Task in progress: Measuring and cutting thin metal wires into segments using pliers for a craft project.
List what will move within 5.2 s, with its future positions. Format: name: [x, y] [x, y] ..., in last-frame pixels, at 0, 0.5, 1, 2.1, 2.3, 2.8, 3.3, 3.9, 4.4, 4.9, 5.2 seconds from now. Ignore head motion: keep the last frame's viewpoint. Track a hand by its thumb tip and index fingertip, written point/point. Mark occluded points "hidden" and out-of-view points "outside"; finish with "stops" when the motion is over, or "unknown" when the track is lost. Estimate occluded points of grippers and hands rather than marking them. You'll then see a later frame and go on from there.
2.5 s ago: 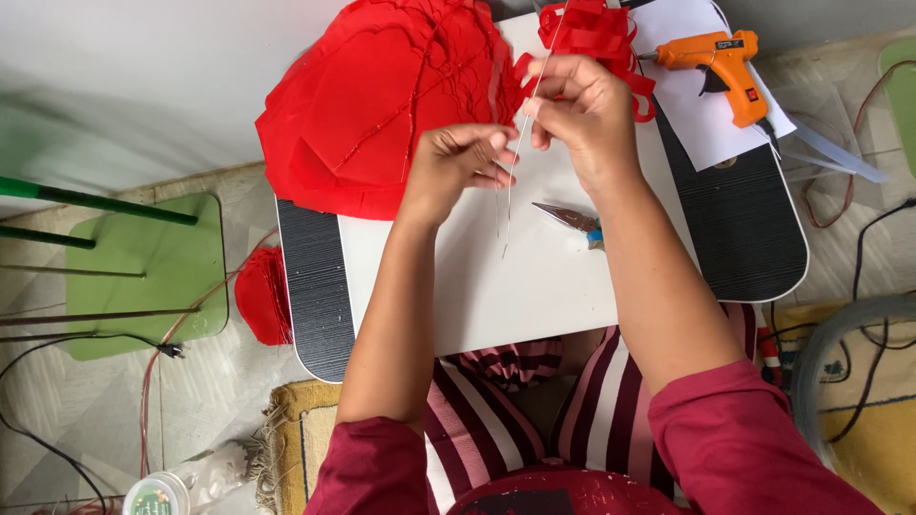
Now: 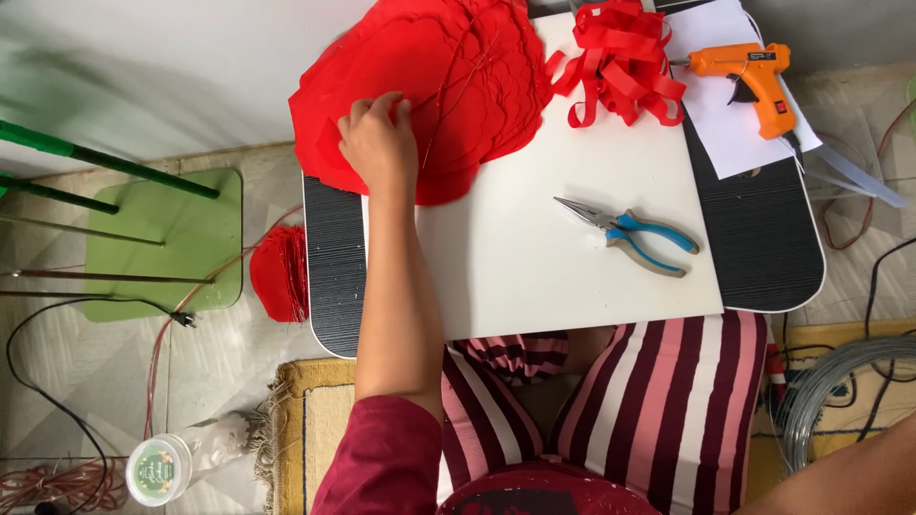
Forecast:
long curved metal wire: hidden hidden hidden hidden hidden [561, 28] [611, 69] [692, 197] [716, 187] [697, 101] [699, 107]
short thin wire segment: [448, 100] [459, 86] [459, 63] [482, 57] [475, 58] [466, 67] [466, 67] [466, 67] [466, 62] [571, 119] [579, 107]
short thin wire segment: hidden hidden [489, 148] [481, 91] stops
left hand: [405, 106]/[398, 96] [432, 135]/[427, 125] [419, 112]/[421, 106] [448, 92]/[446, 85] [451, 85]/[449, 80] [499, 121]/[517, 125] [482, 120]/[496, 109] [464, 127]/[465, 121] [461, 108]/[460, 105] [535, 171]/[548, 161] [545, 193]/[554, 177]

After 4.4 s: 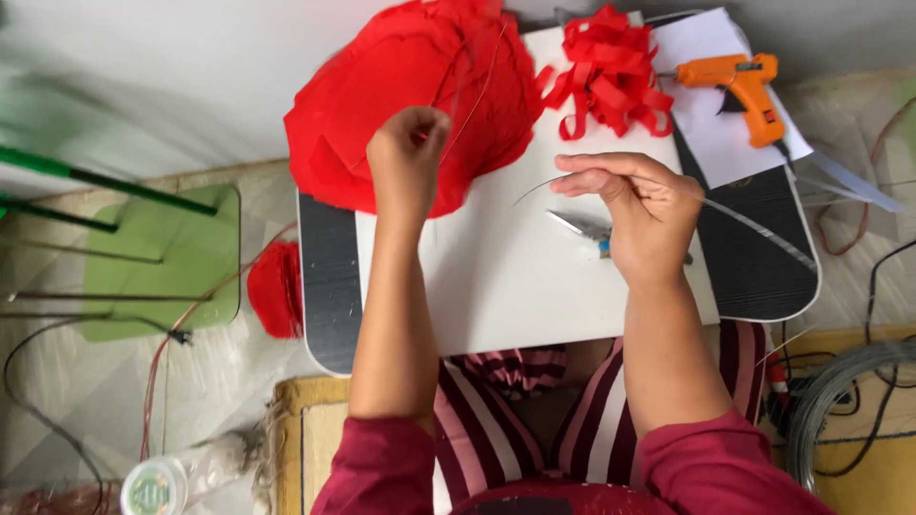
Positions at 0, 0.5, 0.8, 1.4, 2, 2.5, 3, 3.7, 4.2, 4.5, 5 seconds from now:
long curved metal wire: [694, 197] [668, 117] [669, 124] [674, 124] [683, 113] [663, 121] [642, 129] [645, 120] [647, 125] [649, 125] [657, 118]
short thin wire segment: [447, 86] [541, 144] [547, 133] [594, 142] [583, 146] [413, 100] [513, 161] [561, 140] [572, 133] [571, 130] [574, 124]
left hand: [446, 128]/[445, 125] [517, 189]/[529, 178] [527, 210]/[536, 194] [535, 227]/[541, 201] [544, 227]/[553, 186] [414, 118]/[416, 91] [483, 146]/[499, 137] [513, 166]/[515, 164] [514, 165]/[519, 153] [513, 161]/[517, 152] [512, 167]/[532, 153]
right hand: [592, 160]/[577, 160] [601, 124]/[590, 117] [597, 143]/[601, 113] [604, 142]/[649, 97] [594, 135]/[629, 130] [582, 118]/[594, 124] [523, 157]/[539, 154] [533, 142]/[537, 141] [538, 140]/[543, 139] [537, 139]/[539, 138] [536, 143]/[536, 143]

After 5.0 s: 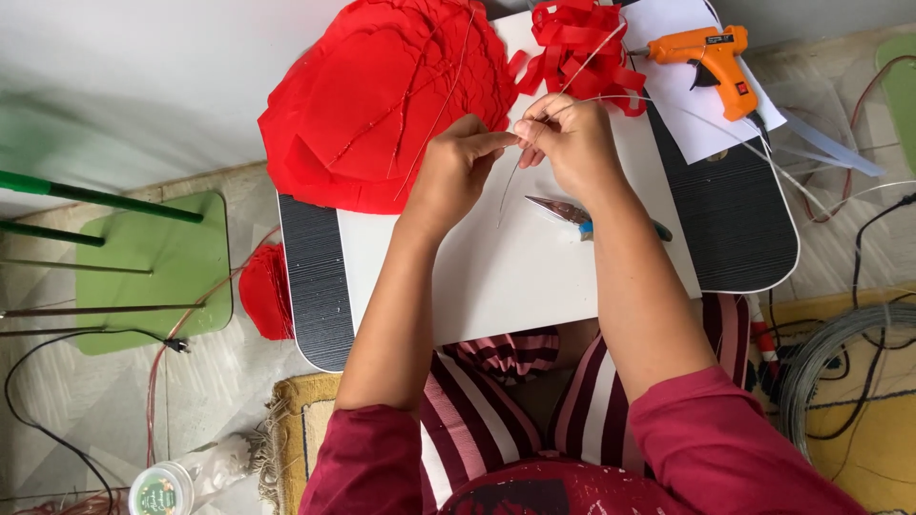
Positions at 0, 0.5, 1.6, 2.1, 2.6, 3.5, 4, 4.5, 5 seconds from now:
long curved metal wire: [637, 97] [663, 77] [675, 71] [679, 59] [668, 62] [670, 59] [674, 52] [677, 62] [674, 54]
short thin wire segment: [551, 103] [562, 95] [564, 102] [555, 100] [542, 100] [553, 104] [558, 118] [555, 125] [555, 117]
left hand: [496, 152]/[516, 137] [506, 159]/[516, 160] [492, 194]/[513, 182] [503, 170]/[507, 170] [504, 165]/[512, 162] [501, 173]/[514, 161] [493, 194]/[520, 179] [506, 197]/[515, 196] [490, 201]/[518, 189]
right hand: [520, 128]/[520, 128] [561, 88]/[563, 91] [562, 88]/[571, 89] [573, 71]/[584, 74] [552, 89]/[567, 94] [557, 88]/[558, 96] [554, 101]/[557, 109] [548, 125]/[555, 123] [547, 115]/[556, 115]

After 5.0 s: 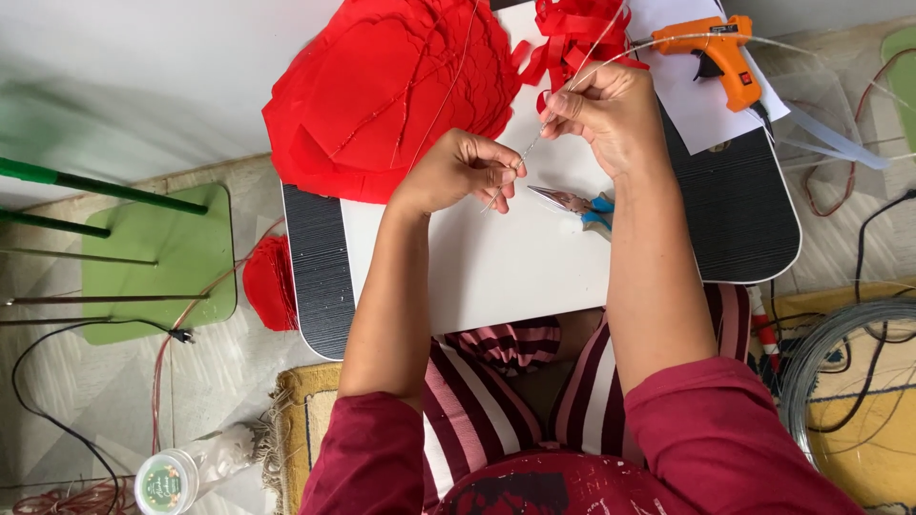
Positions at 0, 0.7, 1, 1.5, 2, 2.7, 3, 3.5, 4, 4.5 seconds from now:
long curved metal wire: [680, 37] [693, 25] [699, 52] [735, 51] [746, 37] [755, 24] [754, 25] [741, 24] [734, 34] [690, 79]
short thin wire segment: [558, 103] [566, 85] [560, 106] [573, 111] [576, 117] [573, 123] [565, 128] [552, 133] [531, 127] [429, 155]
left hand: [493, 189]/[521, 176] [507, 173]/[523, 165] [490, 183]/[507, 178] [468, 192]/[491, 190] [476, 198]/[488, 196] [470, 201]/[480, 200] [467, 199]/[476, 197] [468, 195]/[478, 192] [452, 181]/[466, 178] [526, 122]/[517, 94]
right hand: [550, 101]/[560, 101] [549, 95]/[561, 95] [572, 89]/[576, 86] [614, 73]/[619, 72] [643, 61]/[649, 59] [656, 56]/[663, 64] [655, 51]/[663, 67] [650, 47]/[662, 62] [617, 54]/[632, 65] [538, 100]/[558, 111]

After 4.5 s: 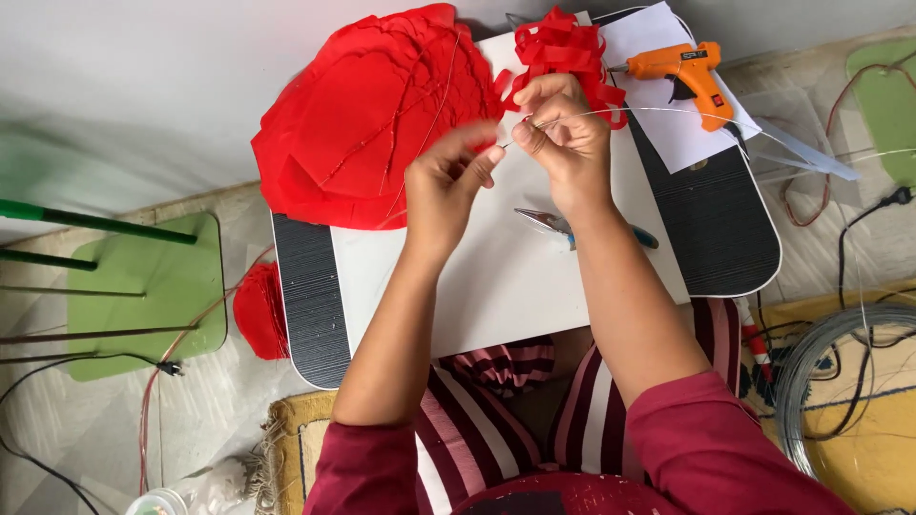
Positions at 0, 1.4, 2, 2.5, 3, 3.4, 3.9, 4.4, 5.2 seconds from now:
blue-handled needle-nose pliers: [567, 229] [567, 229] [567, 229] [579, 230] [550, 210] [564, 209] [567, 220] [554, 218] [533, 191]
long curved metal wire: [651, 109] [647, 82] [629, 94] [617, 100] [620, 114] [615, 115] [615, 115] [615, 114] [629, 147]
short thin wire segment: [408, 186] [389, 207] [391, 205] [383, 225] [387, 232] [390, 231] [388, 230] [388, 231] [403, 234]
left hand: [500, 152]/[491, 125] [482, 159]/[482, 151] [479, 146]/[478, 138] [480, 153]/[482, 147] [488, 163]/[488, 156] [484, 164]/[489, 159] [483, 165]/[488, 159] [480, 165]/[485, 158] [501, 186]/[507, 178]
right hand: [511, 131]/[530, 141] [512, 131]/[513, 132] [531, 154]/[531, 125] [583, 249]/[602, 241] [579, 227]/[550, 239] [599, 223]/[560, 249] [601, 254]/[563, 267] [580, 306]/[558, 276] [619, 247]/[535, 220]

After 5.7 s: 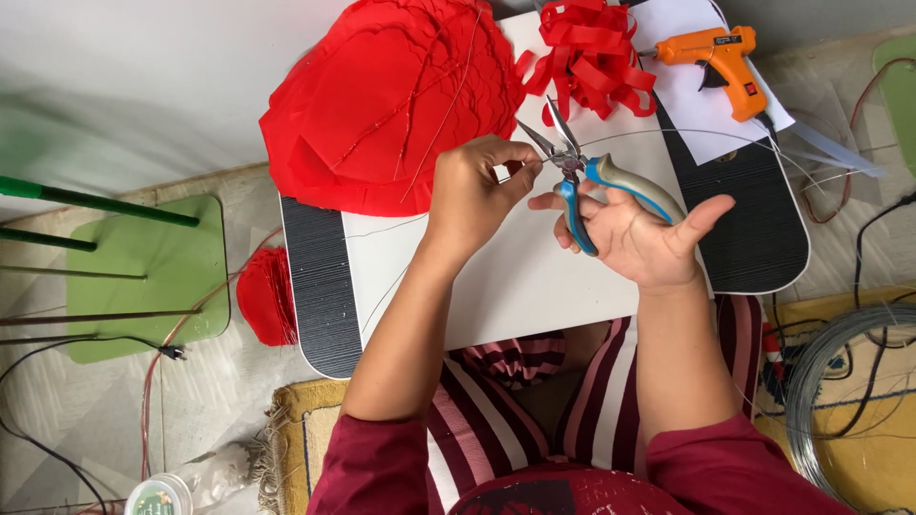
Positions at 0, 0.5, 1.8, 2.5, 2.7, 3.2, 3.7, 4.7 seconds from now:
blue-handled needle-nose pliers: [578, 172] [577, 167] [569, 189] [563, 188] stops
long curved metal wire: [666, 130] [655, 125] [651, 133] [646, 131] [647, 128] [639, 123] stops
right hand: [735, 199]/[577, 173] [676, 201]/[582, 139] [618, 251]/[560, 190] [570, 247]/[581, 184] [578, 241]/[576, 199] [601, 224]/[573, 196] stops

